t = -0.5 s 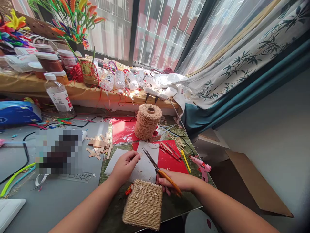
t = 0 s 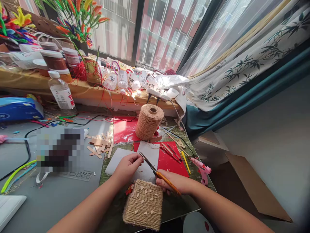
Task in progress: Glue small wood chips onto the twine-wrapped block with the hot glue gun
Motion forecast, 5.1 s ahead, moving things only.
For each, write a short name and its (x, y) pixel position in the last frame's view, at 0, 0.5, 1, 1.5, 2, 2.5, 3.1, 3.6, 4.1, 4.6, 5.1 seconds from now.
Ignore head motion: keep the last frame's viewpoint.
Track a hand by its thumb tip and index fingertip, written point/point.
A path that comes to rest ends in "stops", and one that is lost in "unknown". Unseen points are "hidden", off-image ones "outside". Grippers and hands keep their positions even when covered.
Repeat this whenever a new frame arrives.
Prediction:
orange-handled scissors: (159, 175) (158, 174) (157, 174) (156, 173) (157, 171) (156, 155) (151, 157) (156, 165) (153, 170) (153, 168) (153, 171)
short wooden stick piece: (142, 157) (143, 157) (142, 157) (142, 156) (143, 159) (149, 161) (148, 162) (136, 149) (139, 152) stops
left hand: (143, 158)/(143, 164) (144, 157)/(143, 164) (143, 157)/(142, 162) (143, 156)/(143, 161) (144, 157)/(143, 162) (148, 160)/(146, 165) (146, 162)/(145, 164) (136, 149)/(134, 155) (140, 152)/(137, 157) stops
right hand: (155, 184)/(159, 184) (152, 181)/(157, 183) (150, 180)/(156, 183) (150, 179)/(159, 182) (152, 176)/(159, 182) (149, 163)/(152, 162) (145, 163)/(149, 162) (155, 172)/(156, 176) (149, 180)/(152, 177) (150, 177)/(153, 178) (148, 180)/(153, 178)

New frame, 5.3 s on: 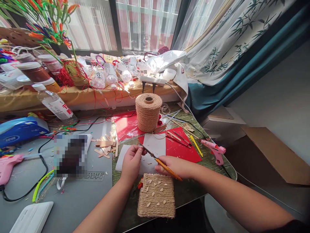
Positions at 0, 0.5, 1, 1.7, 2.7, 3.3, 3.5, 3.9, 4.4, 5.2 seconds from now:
orange-handled scissors: (160, 162) (161, 164) (165, 164) (173, 155) (199, 166) stops
twine-wrapped block: (156, 195) (156, 195) (156, 195) (156, 195) (156, 195) (157, 194) (156, 194) (149, 147) (144, 155) (144, 155)
short wooden stick piece: (141, 147) (143, 149) (146, 151) (143, 149) (126, 145) hidden hidden hidden hidden hidden
small wood chip: hidden hidden hidden hidden hidden hidden hidden hidden (183, 150) (184, 198)
left hand: (143, 147)/(143, 152) (145, 149)/(146, 154) (148, 151)/(148, 156) (144, 147)/(144, 151) (131, 144)/(130, 142) (155, 223)/(148, 171) (153, 220)/(147, 170) (152, 160)/(137, 137) unknown
right hand: (153, 171)/(160, 170) (158, 170)/(166, 174) (166, 175)/(168, 178) (167, 163)/(174, 165) (193, 166)/(195, 161) (181, 146)/(179, 146) (181, 145)/(179, 146) (182, 145)/(180, 144) (183, 155)/(185, 154) (227, 155)/(238, 151)

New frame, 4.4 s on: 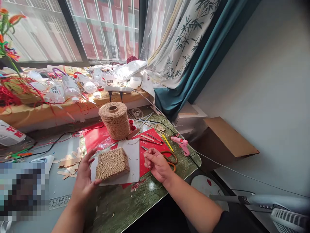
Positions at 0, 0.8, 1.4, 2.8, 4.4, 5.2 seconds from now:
pink hot glue gun: (181, 143) (181, 143) (183, 141) (230, 113) hidden (160, 180)
small wood chip: (147, 151) (151, 196) (145, 186) (141, 183) (139, 180) (139, 181)
right hand: (146, 156)/(150, 155) (186, 148)/(194, 142) (178, 146)/(178, 142) (219, 116)/(219, 116) unknown

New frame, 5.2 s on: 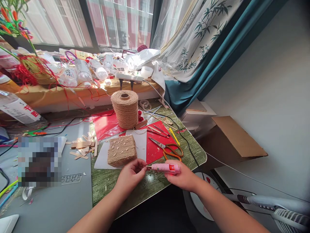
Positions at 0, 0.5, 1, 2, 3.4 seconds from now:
pink hot glue gun: (167, 168) (167, 168) (167, 168) hidden (196, 142)
small wood chip: (147, 167) (147, 167) (147, 167) (147, 167) (129, 152)
left hand: (148, 168)/(147, 167) (148, 169)/(147, 167) (148, 169)/(147, 167) (149, 169)/(147, 167) (127, 157)/(131, 154)

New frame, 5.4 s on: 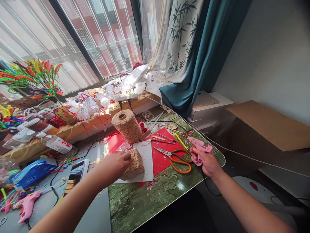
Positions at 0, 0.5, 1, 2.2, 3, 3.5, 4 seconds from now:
left hand: (123, 165)/(127, 169) (124, 161)/(130, 161) (125, 163)/(130, 164) (126, 162)/(131, 165) (127, 163)/(130, 161) (128, 164)/(133, 159) unknown

